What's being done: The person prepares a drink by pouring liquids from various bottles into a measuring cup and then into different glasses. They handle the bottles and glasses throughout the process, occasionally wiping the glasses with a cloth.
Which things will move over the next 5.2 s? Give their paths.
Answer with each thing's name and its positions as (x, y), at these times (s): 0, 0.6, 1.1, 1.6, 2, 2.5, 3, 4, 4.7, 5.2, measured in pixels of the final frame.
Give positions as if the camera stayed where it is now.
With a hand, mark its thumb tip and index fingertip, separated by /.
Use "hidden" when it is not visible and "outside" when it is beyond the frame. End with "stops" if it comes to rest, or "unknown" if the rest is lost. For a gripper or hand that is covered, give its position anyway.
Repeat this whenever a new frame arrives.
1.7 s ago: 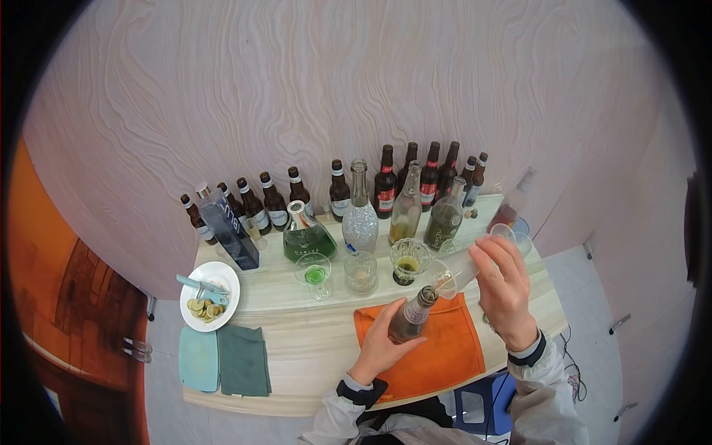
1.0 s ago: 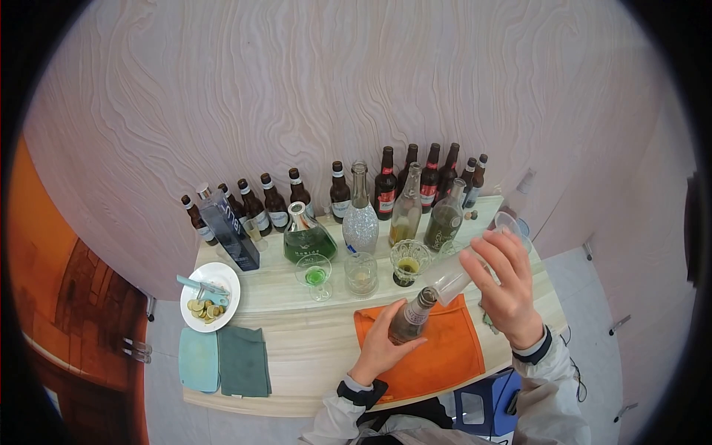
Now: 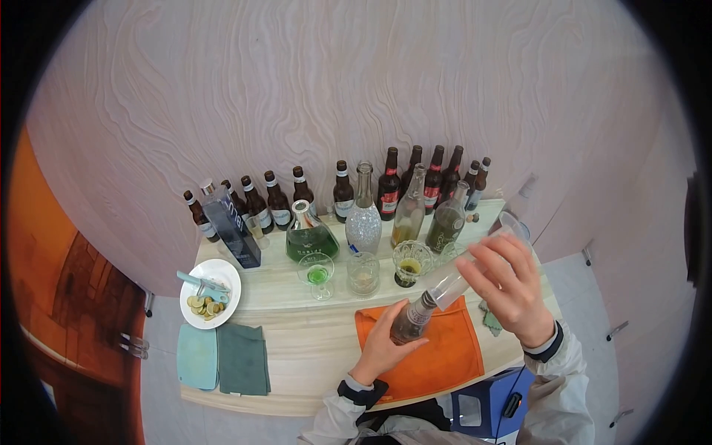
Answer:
clear plastic measuring cylinder: (472, 265) (476, 272) (475, 269) (473, 265) (471, 320) (382, 367) (376, 353) stops
clear bottle with round blue label: (412, 319) (412, 319) (412, 320) (412, 320) (413, 319) (417, 317) (428, 319) (486, 214) (484, 223) (486, 220)
right hand: (479, 282)/(466, 261) (481, 290)/(483, 261) (484, 280)/(470, 262) (483, 280)/(467, 260) (459, 337)/(474, 317) (407, 377)/(420, 346) (421, 306)/(424, 309) (497, 169)/(492, 181) (490, 181)/(492, 189) (451, 275)/(477, 253)

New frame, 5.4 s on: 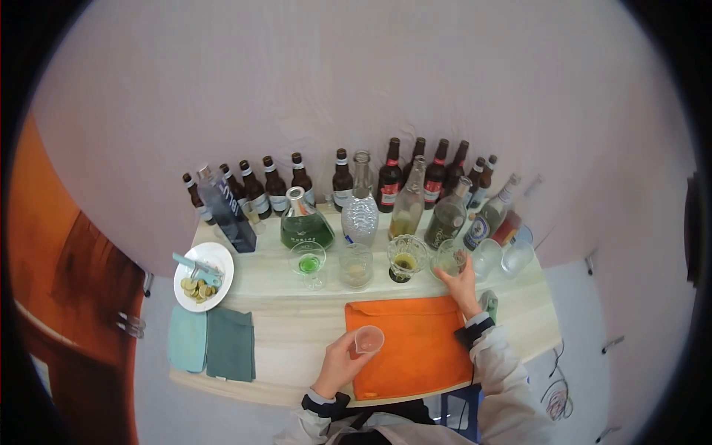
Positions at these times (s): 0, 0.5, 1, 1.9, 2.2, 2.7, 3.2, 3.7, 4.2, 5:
patterned glass tumbler: (449, 258) (436, 288) (383, 320) (373, 321) (365, 325) (375, 320) (362, 328) (361, 329) (442, 269) (431, 266)
right hand: (435, 270)/(457, 251) (425, 306)/(450, 270) (395, 337)/(391, 302) (405, 332)/(376, 322) (404, 332)/(370, 333) (410, 328)/(384, 314) (399, 335)/(368, 336) (401, 336)/(370, 331) (443, 281)/(467, 252) (454, 222)/(488, 199)

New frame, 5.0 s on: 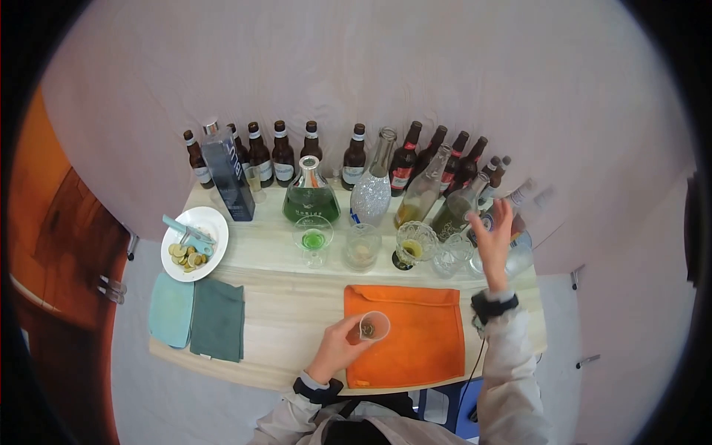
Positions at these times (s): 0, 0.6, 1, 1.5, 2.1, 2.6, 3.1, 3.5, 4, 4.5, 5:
clear plastic measuring cylinder: (370, 328) (369, 328) (370, 326) (358, 338) (415, 355) (463, 292) (467, 283) (468, 281) (470, 278) stops
wide clear bottle of dark olive liquid: (456, 211) (470, 201) (480, 253) (404, 308) stops
left hand: (373, 340)/(368, 316) (373, 339)/(367, 316) (374, 338)/(368, 317) (364, 350)/(354, 320) (412, 369)/(414, 336) (415, 332)/(401, 285) stops
right hand: (469, 215)/(503, 199) (489, 158)/(487, 170) (508, 198)/(505, 214) (401, 281)/(408, 289) (402, 374)/(418, 342) (469, 308)/(482, 285) (479, 293)/(483, 271) unknown

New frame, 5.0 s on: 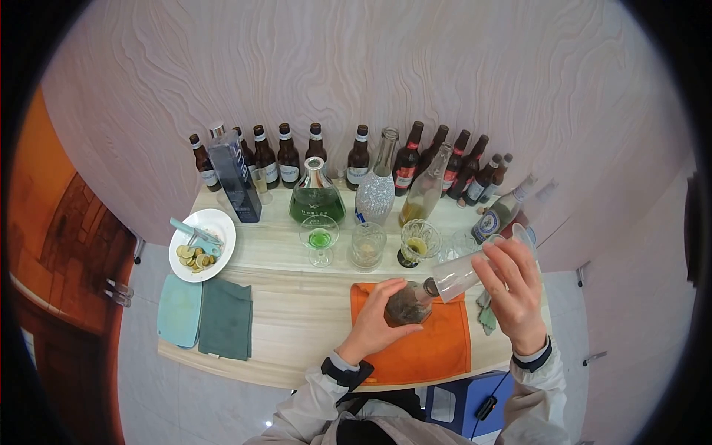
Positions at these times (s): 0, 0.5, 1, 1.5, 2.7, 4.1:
clear plastic measuring cylinder: (473, 268) (469, 269) (473, 275) (380, 359) (373, 331) (375, 327)
wide clear bottle of dark olive liquid: (408, 305) (409, 304) (409, 304) (414, 302) (507, 182) (464, 208)
left hand: (420, 328)/(405, 283) (420, 328)/(404, 282) (419, 328)/(404, 282) (392, 370)/(383, 343) (383, 339)/(375, 320) (385, 339)/(375, 317)
right hand: (489, 280)/(480, 259) (484, 286)/(473, 261) (481, 295)/(484, 272) (397, 371)/(410, 348) (523, 136)/(524, 148) (409, 276)/(449, 247)

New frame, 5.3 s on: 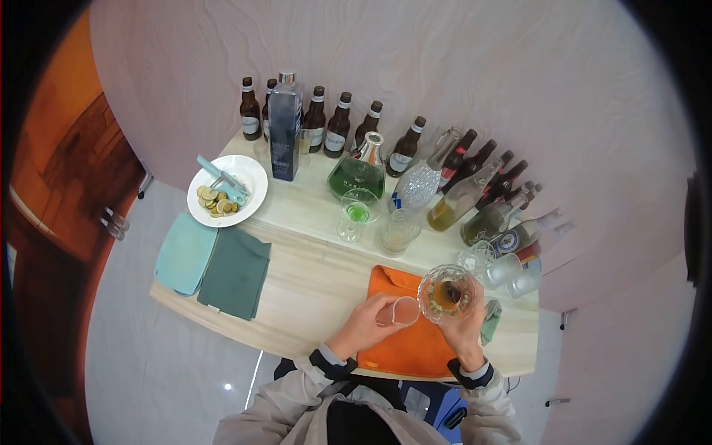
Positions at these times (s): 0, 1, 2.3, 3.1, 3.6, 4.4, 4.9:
glass goblet with black base: (447, 294) (438, 299) (436, 297) (435, 302) (434, 301) (455, 272) (450, 244)
right hand: (429, 307)/(461, 275) (434, 313)/(454, 280) (445, 311)/(441, 283) (450, 314)/(435, 297) (445, 315)/(429, 298) (436, 284)/(467, 261) (432, 254)/(464, 239)

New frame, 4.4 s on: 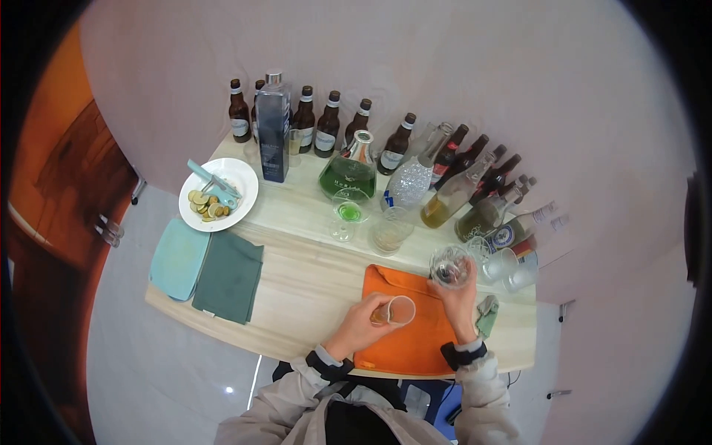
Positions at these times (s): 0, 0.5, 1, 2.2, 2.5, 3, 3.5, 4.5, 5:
clear plastic measuring cylinder: (394, 311) (393, 312) (391, 313) (357, 315) (382, 324) (430, 337) (505, 284) (505, 254) (507, 253)
glass goblet with black base: (449, 269) (444, 241) (450, 240) stops
tall clear bottle of yellow liquid: (454, 194) (454, 194) (454, 194) (437, 278) (435, 280) (437, 284) (431, 285) stops
left hand: (398, 324)/(394, 301) (396, 325)/(393, 301) (393, 326)/(393, 301) (368, 329)/(362, 300) (389, 335)/(386, 307) (425, 350)/(433, 317) (431, 309)/(422, 263) unknown
right hand: (430, 281)/(461, 257) (426, 251)/(459, 236) (469, 210)/(495, 195) (441, 242)/(444, 261) (422, 271)/(435, 265) (425, 354)/(451, 322) (498, 297)/(519, 277) (514, 265)/(522, 240) (519, 260)/(523, 238)

